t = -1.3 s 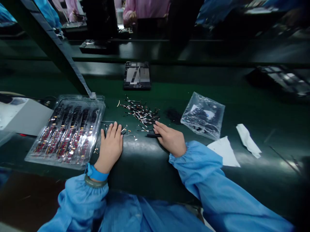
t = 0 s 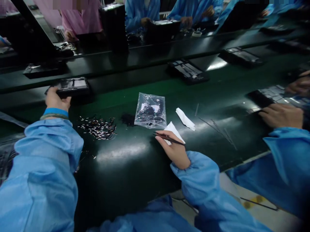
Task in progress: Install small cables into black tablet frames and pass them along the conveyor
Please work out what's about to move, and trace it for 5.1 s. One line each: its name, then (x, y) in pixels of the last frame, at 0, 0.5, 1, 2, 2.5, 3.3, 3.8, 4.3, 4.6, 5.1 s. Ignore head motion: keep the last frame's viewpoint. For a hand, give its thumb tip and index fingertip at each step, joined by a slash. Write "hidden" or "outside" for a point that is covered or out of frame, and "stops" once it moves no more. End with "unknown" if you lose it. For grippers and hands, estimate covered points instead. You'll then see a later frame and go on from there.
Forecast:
black tablet frame with silver panel: (70, 86) (93, 177) (99, 185) (111, 201) stops
black tweezers: (170, 139) (169, 133) (164, 130) (121, 165) (119, 165) (126, 160) (129, 156) (129, 156) (135, 155) (104, 206)
left hand: (58, 88)/(58, 88) (52, 149)/(64, 151) unknown
right hand: (158, 137)/(157, 133) (157, 133)/(157, 130) (155, 130)/(154, 128) (111, 168)/(118, 169) (110, 164)/(116, 166) (115, 163)/(118, 162) (115, 161)/(123, 157) (116, 159)/(122, 156) (123, 156)/(125, 156) (103, 189)/(94, 185)

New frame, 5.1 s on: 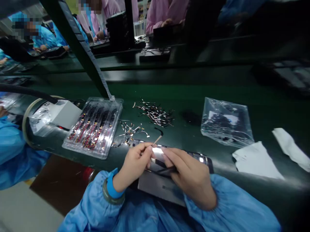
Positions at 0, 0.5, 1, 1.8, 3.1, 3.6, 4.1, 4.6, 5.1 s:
black tweezers: (167, 171) (190, 171) (171, 176) (195, 162) (187, 162) (169, 165) (168, 163) (168, 163) (175, 172)
thin curved black flex cable: (158, 137) (159, 140) (155, 158) (171, 151) hidden hidden hidden hidden hidden
left hand: (153, 148)/(157, 150) (160, 155)/(162, 162) (160, 158)/(166, 160) (169, 163)/(172, 165) (65, 169)/(58, 175) (70, 159)/(64, 157) (95, 134)/(97, 129) (159, 154)/(167, 155) (158, 153)/(169, 152)
right hand: (168, 158)/(159, 151) (177, 156)/(170, 153) (170, 161)/(164, 156) (175, 155)/(170, 151) (182, 154)/(178, 151) (178, 160)/(169, 153) (178, 160)/(169, 153) (176, 157)/(170, 152) (187, 166)/(178, 158)

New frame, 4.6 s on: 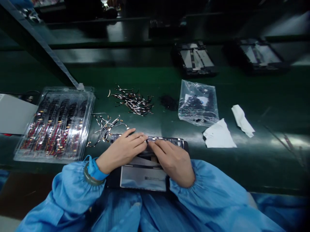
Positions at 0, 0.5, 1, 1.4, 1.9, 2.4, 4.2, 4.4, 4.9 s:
black tablet frame with silver panel: (145, 162) (145, 162) (145, 162) (145, 162) (145, 162) (150, 165) hidden (126, 132) (127, 137)
black tweezers: (148, 155) (155, 163) (157, 162) (158, 161) (180, 166) (185, 165) (209, 170) (206, 172) (206, 173)
left hand: (139, 147)/(147, 146) (138, 146)/(149, 143) (138, 147)/(148, 143) (138, 147)/(148, 142) (138, 147)/(150, 144) (146, 145)/(154, 140) unknown
right hand: (156, 147)/(149, 143) (166, 155)/(157, 147) (165, 153)/(158, 146) (164, 153)/(157, 146) (187, 158)/(174, 148) (182, 155)/(180, 147) (194, 167)/(184, 166) (189, 172)/(184, 171) (188, 175)/(183, 173)

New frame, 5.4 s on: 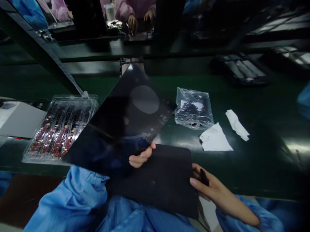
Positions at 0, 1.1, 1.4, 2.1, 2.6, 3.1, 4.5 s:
black tablet frame with silver panel: (121, 126) (167, 68) (98, 66) stops
black tweezers: (204, 177) (215, 62) (197, 78) (170, 115) (164, 125) (164, 127) (148, 145)
black foam pad: (156, 179) (170, 77) (152, 77) stops
small cable with metal connector: hidden hidden hidden (129, 128) (144, 133) (136, 134) (137, 135)
left hand: (141, 133)/(152, 144) (108, 136)/(109, 134) (119, 133)/(120, 129) (129, 129)/(130, 130) (142, 132)/(142, 130) (143, 145)/(144, 138) (144, 148)/(144, 140)
right hand: (187, 177)/(179, 166) (202, 57)/(197, 67) (185, 79)/(182, 84) (169, 115)/(165, 115) (159, 125)/(160, 127) (160, 128)/(159, 128) (147, 137)/(145, 135)

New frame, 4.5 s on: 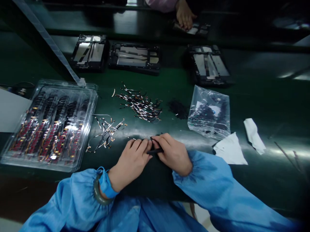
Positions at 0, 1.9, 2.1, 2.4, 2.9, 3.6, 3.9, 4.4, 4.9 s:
black tablet frame with silver panel: (209, 64) (179, 60) (181, 67) (185, 88) (162, 182) (158, 172) (158, 172) (159, 176) (159, 176)
black tweezers: (155, 151) (204, 74) (214, 85) (233, 107) (292, 173) (239, 140) (239, 139) (223, 154) (190, 157)
left hand: (150, 155)/(150, 144) (146, 150)/(151, 141) (146, 148)/(150, 136) (132, 136)/(128, 115) (128, 149)/(129, 138) (133, 141)/(133, 139) (137, 147)/(140, 141) (164, 167)/(164, 148) (163, 167)/(167, 161)
right hand: (155, 142)/(152, 139) (199, 53)/(195, 59) unknown

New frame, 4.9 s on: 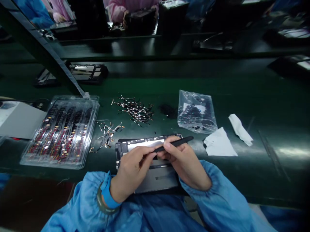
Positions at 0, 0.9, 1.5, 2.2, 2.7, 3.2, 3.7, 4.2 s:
black tweezers: (172, 144) (166, 145) (173, 131) (179, 135) (185, 142) (191, 149) (153, 174) (178, 161)
left hand: (152, 155)/(156, 151) (160, 161)/(154, 159) (143, 153)/(140, 148) (98, 147)/(96, 145) (77, 135)/(74, 132) (67, 132)/(68, 131) (143, 155)/(142, 158) (138, 154)/(139, 156)
right hand: (163, 143)/(164, 146) (159, 142)/(159, 149) (159, 131)/(163, 134) (165, 133)/(169, 137) unknown

